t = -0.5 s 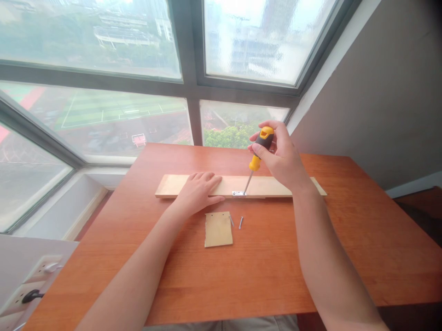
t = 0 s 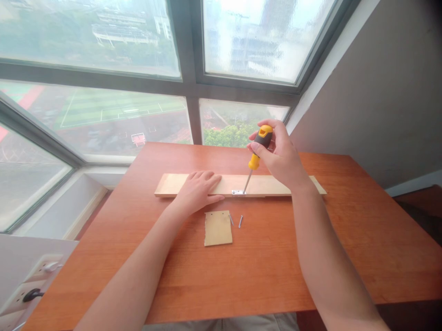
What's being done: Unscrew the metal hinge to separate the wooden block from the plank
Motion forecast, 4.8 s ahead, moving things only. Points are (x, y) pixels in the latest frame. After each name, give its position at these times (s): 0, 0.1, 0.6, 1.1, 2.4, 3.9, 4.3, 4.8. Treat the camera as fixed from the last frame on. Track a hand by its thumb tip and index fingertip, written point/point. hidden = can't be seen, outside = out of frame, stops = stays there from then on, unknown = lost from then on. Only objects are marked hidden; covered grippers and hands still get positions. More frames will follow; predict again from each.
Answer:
right hand: (253, 146)/(257, 128) (252, 146)/(258, 129) (247, 153)/(255, 140) (247, 149)/(272, 153) (262, 149)/(267, 143) (261, 149)/(258, 129) (262, 150)/(258, 130) (266, 149)/(257, 134)

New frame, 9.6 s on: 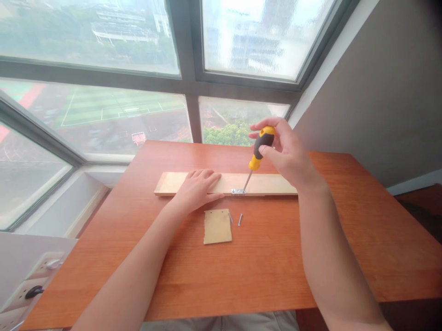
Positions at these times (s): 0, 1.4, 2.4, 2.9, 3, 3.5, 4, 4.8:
right hand: (258, 147)/(253, 131) (263, 145)/(254, 127) (254, 144)/(257, 132) (259, 144)/(260, 121) (261, 145)/(261, 120) (263, 146)/(258, 127) (261, 145)/(255, 126) (268, 150)/(259, 128)

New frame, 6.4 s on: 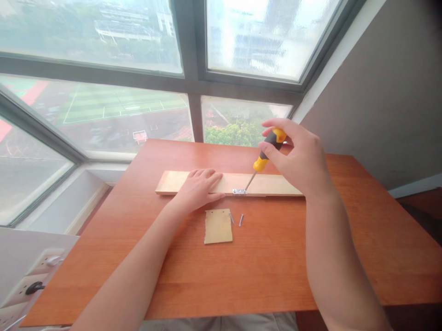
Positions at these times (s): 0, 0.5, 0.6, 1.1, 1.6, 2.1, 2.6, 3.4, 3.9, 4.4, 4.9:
yellow and black screwdriver: (262, 162) (260, 159) (261, 160) (262, 159) (260, 159) (260, 158) (261, 158) (252, 159) (251, 161) stops
right hand: (265, 146)/(262, 130) (262, 146)/(265, 123) (266, 147)/(266, 125) (270, 144)/(263, 126) (264, 147)/(258, 128) (262, 146)/(262, 123) (264, 147)/(261, 121) (257, 148)/(257, 126) (252, 149)/(253, 130) (255, 151)/(251, 132) (248, 150)/(247, 132)

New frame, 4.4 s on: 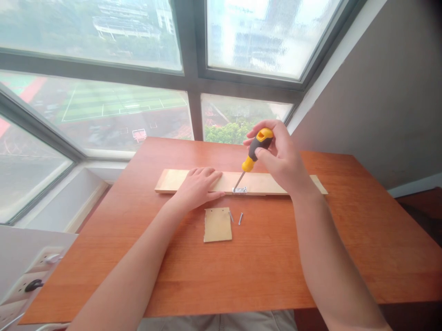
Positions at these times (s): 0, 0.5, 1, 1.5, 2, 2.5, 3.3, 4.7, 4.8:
yellow and black screwdriver: (250, 162) (248, 161) (248, 163) (247, 162) (243, 161) (244, 164) (243, 163) (279, 178) (276, 185)
left hand: (224, 192)/(223, 176) (224, 193)/(223, 177) (223, 193)/(222, 177) (224, 193)/(223, 178) (224, 193)/(224, 177) (224, 194)/(223, 177) (223, 195)/(224, 177) (234, 188)/(232, 194) (235, 188)/(230, 192)
right hand: (255, 150)/(251, 130) (248, 148)/(248, 130) (248, 148)/(248, 133) (252, 146)/(243, 129) (248, 150)/(245, 122) (248, 150)/(245, 121) (248, 152)/(242, 126) (285, 158)/(287, 138) (281, 165)/(282, 148)

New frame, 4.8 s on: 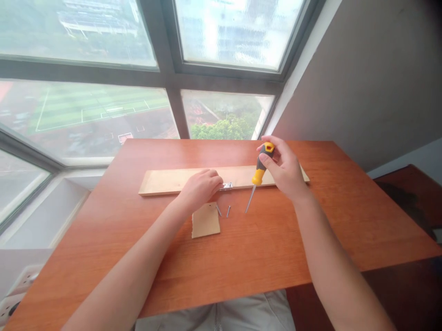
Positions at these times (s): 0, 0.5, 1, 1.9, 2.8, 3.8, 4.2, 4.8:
yellow and black screwdriver: (258, 176) (256, 188) (255, 191) (251, 195) (252, 196) (262, 157) (256, 157) (255, 157)
left hand: (222, 183)/(218, 188) (222, 183)/(215, 185) (220, 177)/(220, 178) (228, 184)/(226, 190) (235, 182)/(224, 188) (224, 182)/(225, 183) (229, 185)/(229, 185) (220, 205)/(225, 209)
right hand: (261, 156)/(261, 140) (257, 159)/(256, 156) (254, 161)/(252, 158) (247, 167)/(245, 164) (247, 168)/(244, 164) (280, 137)/(290, 123) (273, 138)/(280, 122) (271, 138)/(278, 122)

